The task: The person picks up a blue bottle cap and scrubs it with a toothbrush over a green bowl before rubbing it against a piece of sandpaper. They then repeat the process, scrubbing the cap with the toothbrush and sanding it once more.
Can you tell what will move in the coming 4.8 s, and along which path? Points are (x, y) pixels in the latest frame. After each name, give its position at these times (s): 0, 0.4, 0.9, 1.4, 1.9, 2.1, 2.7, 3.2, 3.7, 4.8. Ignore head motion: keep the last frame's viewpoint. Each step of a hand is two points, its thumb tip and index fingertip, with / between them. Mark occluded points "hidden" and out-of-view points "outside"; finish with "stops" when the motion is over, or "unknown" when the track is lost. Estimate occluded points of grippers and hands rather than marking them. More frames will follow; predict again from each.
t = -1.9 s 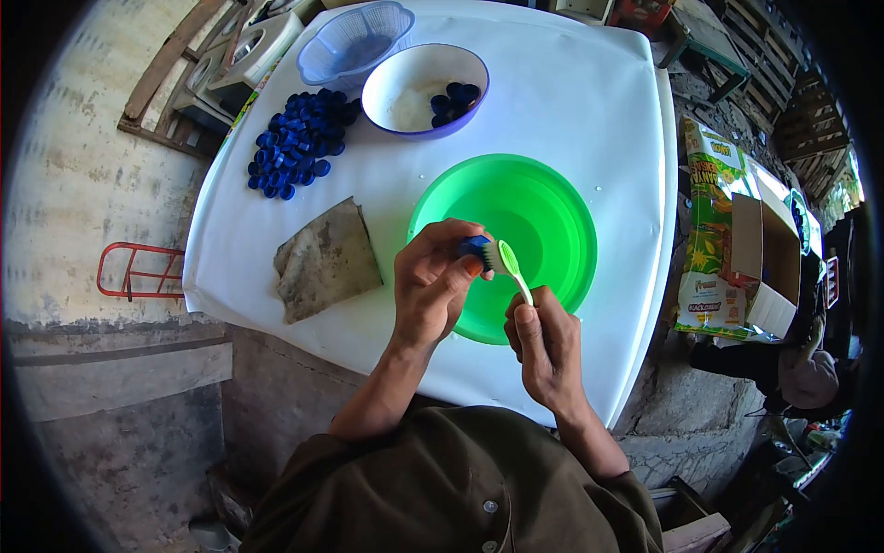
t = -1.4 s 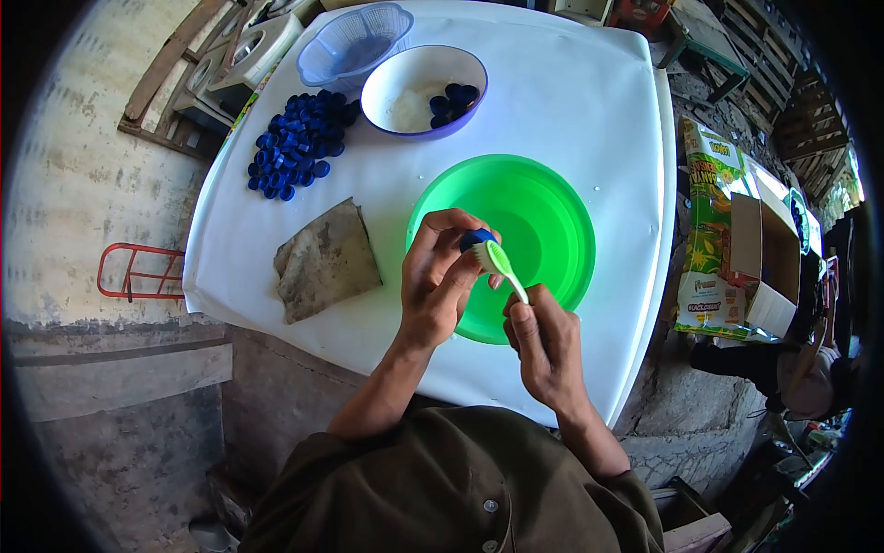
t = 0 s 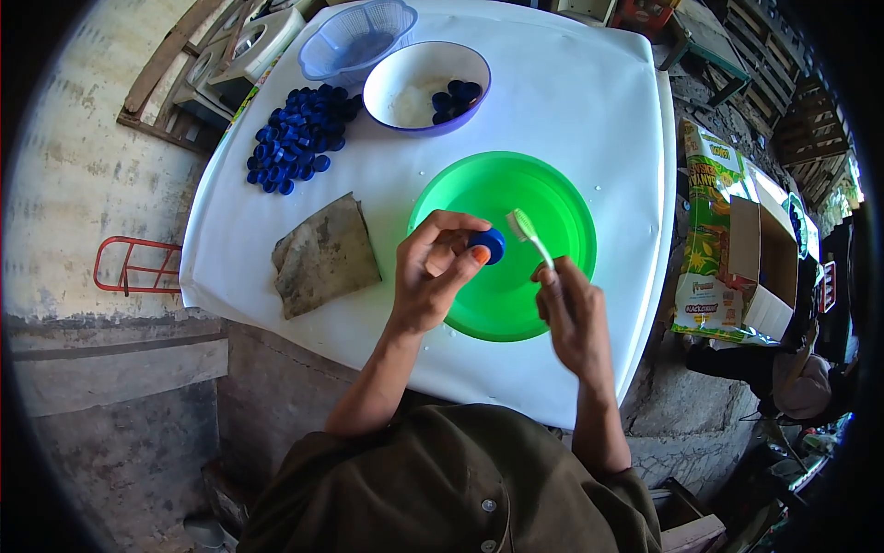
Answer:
green and white toothbrush: (541, 250) (533, 250) (536, 229) (548, 245) (535, 253) (536, 256) (536, 259) (587, 228) (559, 245) (563, 241)
blue bottle cap: (486, 246) (490, 256) (496, 236) (489, 229) (495, 236) (491, 235) (499, 246) (477, 218) (494, 246) (334, 257)
left hand: (481, 256)/(483, 224) (482, 267)/(496, 244) (493, 248)/(505, 217) (488, 246)/(487, 217) (504, 255)/(487, 215) (498, 253)/(486, 213) (504, 263)/(484, 216) (491, 231)/(472, 198) (504, 258)/(489, 242) (337, 263)/(329, 245)
right hand: (544, 273)/(543, 290) (553, 272)/(554, 264) (552, 254)/(559, 244) (555, 275)/(562, 257) (543, 287)/(548, 263) (542, 287)/(545, 263) (544, 290)/(548, 266) (591, 264)/(600, 245) (568, 278)/(572, 260) (568, 281)/(564, 268)

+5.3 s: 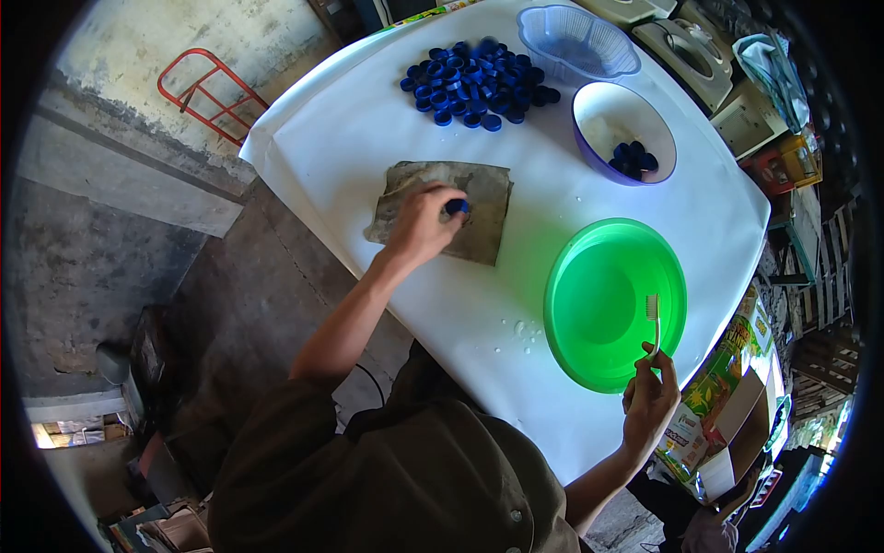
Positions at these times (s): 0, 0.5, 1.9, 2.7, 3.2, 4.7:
green and white toothbrush: (658, 332) (647, 326) (651, 311) (651, 315) (648, 318) (644, 299)
blue bottle cap: (456, 206) (448, 217) hidden (440, 222) (442, 217) (477, 168)
left hand: (459, 216)/(461, 198) (447, 225)/(450, 204) (480, 134)/(449, 104) (444, 247)/(432, 211) (445, 225)/(439, 209) (471, 189)/(478, 163)
right hand: (643, 363)/(642, 352) (637, 357)/(635, 344) (642, 341)/(637, 330) (641, 347)/(637, 334) (639, 348)/(635, 336) (627, 325)/(626, 313)

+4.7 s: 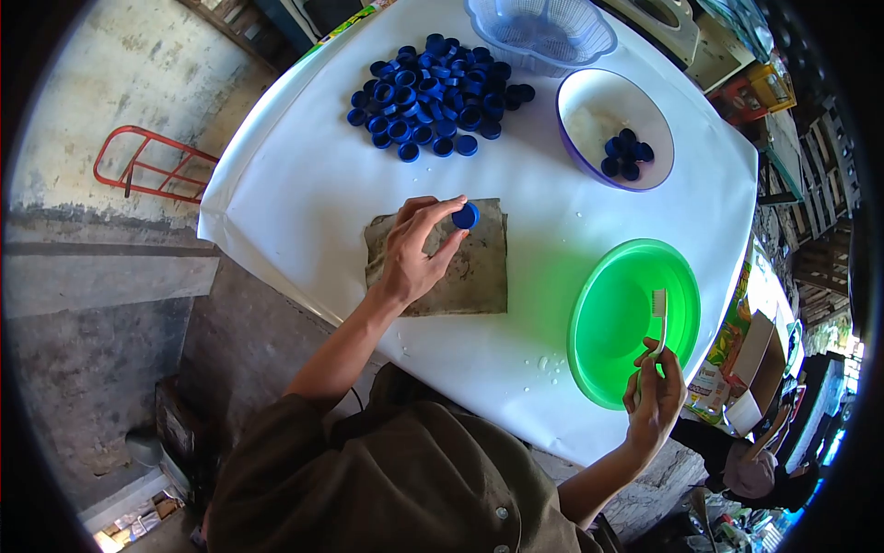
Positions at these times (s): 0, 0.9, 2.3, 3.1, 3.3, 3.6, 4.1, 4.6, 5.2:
green and white toothbrush: (663, 329) (665, 355) (652, 359) (673, 371) (671, 372) (679, 366) (678, 348) (674, 330) (681, 336)
blue bottle cap: (466, 216) (628, 144) hidden hidden hidden hidden hidden hidden hidden
blue bottle cap: hidden hidden (620, 287) (607, 310) (604, 314) (609, 320) (611, 317) (641, 308) (647, 297)
left hand: (464, 240)/(467, 212) (623, 144)/(629, 139) (612, 301)/(634, 276) (592, 310)/(605, 305) (594, 322)/(609, 304) (600, 329)/(615, 309) (596, 323)/(619, 306) (633, 316)/(651, 296) (642, 309)/(658, 281)
right hand: (650, 359)/(647, 344) (649, 377)/(648, 363) (643, 391)/(656, 373) (663, 403)/(675, 384) (662, 401)/(674, 383) (668, 397)/(679, 378) (670, 382)/(679, 361) (674, 359)/(679, 342) (675, 365)/(687, 344)

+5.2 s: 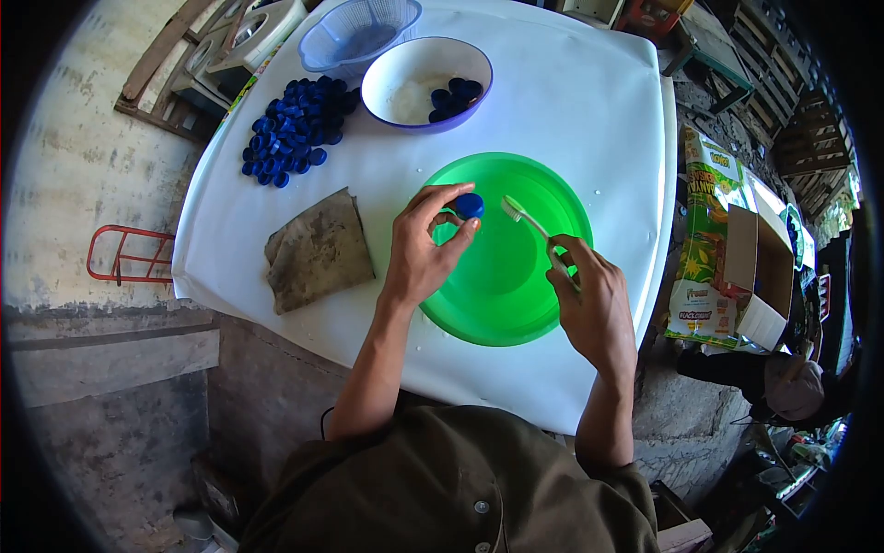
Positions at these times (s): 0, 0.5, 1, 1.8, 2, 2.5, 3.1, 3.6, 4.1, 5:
green and white toothbrush: (543, 234) (515, 254) (520, 250) (512, 253) (508, 252) (511, 256) (523, 246) (520, 250) (520, 251) (527, 259)
blue bottle cap: (468, 206) (469, 235) (476, 239) (476, 222) (473, 220) (474, 223) (478, 228) stops
left hand: (470, 221)/(473, 185) (459, 228)/(472, 224) (467, 215)/(491, 230) (465, 215)/(484, 210) (465, 216)/(480, 202) (468, 237)/(472, 204) (466, 246)/(470, 211) (467, 237)/(475, 208) (466, 242)/(472, 209) (458, 226)/(476, 211)
right hand: (554, 270)/(558, 240) (537, 300)/(525, 254) (542, 293)/(527, 251) (527, 296)/(517, 250) (528, 295)/(518, 249) (530, 299)/(523, 249) (537, 292)/(531, 245) (535, 295)/(529, 249) (533, 297)/(526, 253) (547, 298)/(543, 257)

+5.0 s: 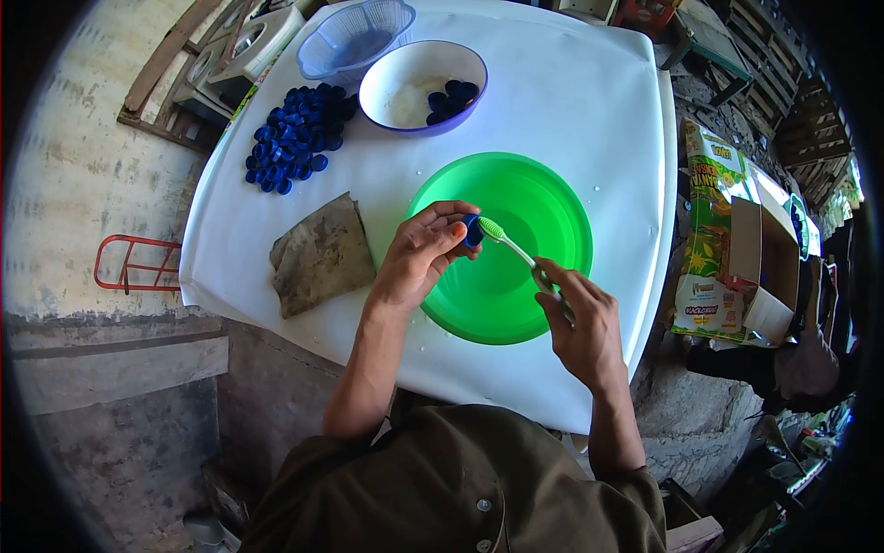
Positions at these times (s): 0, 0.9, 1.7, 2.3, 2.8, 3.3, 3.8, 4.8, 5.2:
green and white toothbrush: (525, 257) (522, 259) (520, 264) (519, 266) (515, 272) (548, 254) (531, 248) (533, 249) (524, 254)
blue bottle cap: (471, 231) (469, 231) (465, 233) (466, 235) (469, 237) (485, 247) (469, 220) stops
left hand: (456, 226)/(473, 211) (452, 230)/(471, 208) (451, 242)/(463, 208) (459, 259)/(455, 218) (466, 261)/(464, 231) (485, 258)/(491, 233) (475, 233)/(479, 207) (468, 229)/(474, 199) (458, 229)/(473, 199)
right hand: (547, 295)/(540, 255) (540, 299)/(543, 285) (536, 304)/(536, 292) (537, 304)/(533, 299) (538, 306)/(522, 321) (569, 282)/(573, 273) (546, 275)/(551, 275) (546, 290)/(547, 270) (533, 290)/(534, 268)

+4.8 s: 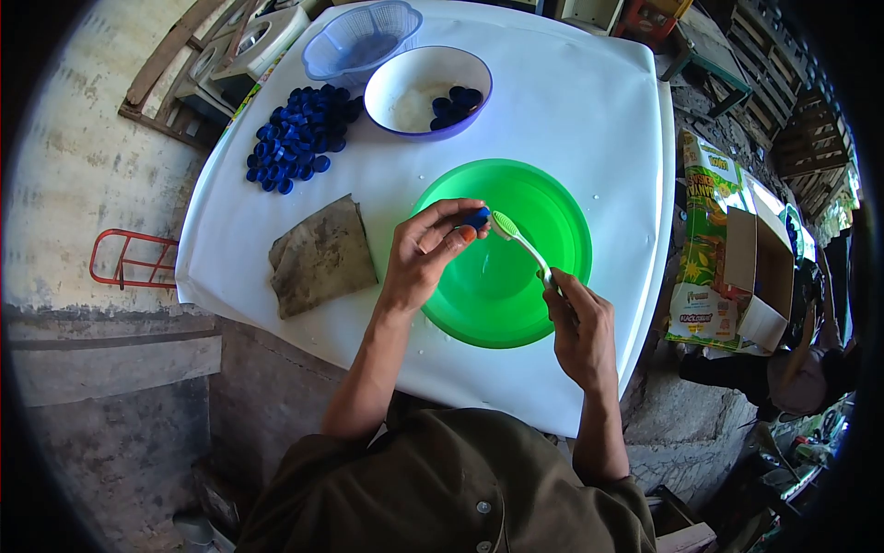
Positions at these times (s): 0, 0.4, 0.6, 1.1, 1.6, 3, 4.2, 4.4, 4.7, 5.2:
green and white toothbrush: (535, 254) (526, 259) (526, 254) (515, 257) (513, 264) (517, 254) (516, 253) (513, 257) (509, 254) (504, 259)
blue bottle cap: (475, 218) (477, 222) (480, 223) (474, 224) (464, 220) (473, 221) (464, 224) (455, 217) (459, 217) (464, 223)
left hand: (473, 233)/(479, 204) (462, 233)/(478, 204) (465, 234)/(484, 207) (472, 233)/(483, 202) (463, 237)/(466, 201) (457, 230)/(460, 201) (443, 230)/(459, 204) (432, 225)/(448, 199) (447, 225)/(463, 185) (455, 232)/(469, 194)
right hand: (547, 295)/(548, 276) (534, 295)/(536, 274) (535, 291)/(537, 269) (523, 292)/(527, 268) (522, 302)/(523, 282) (522, 297)/(523, 279) (522, 298)/(523, 282) (519, 300)/(520, 283) (510, 293)/(514, 273) (507, 300)/(513, 278)

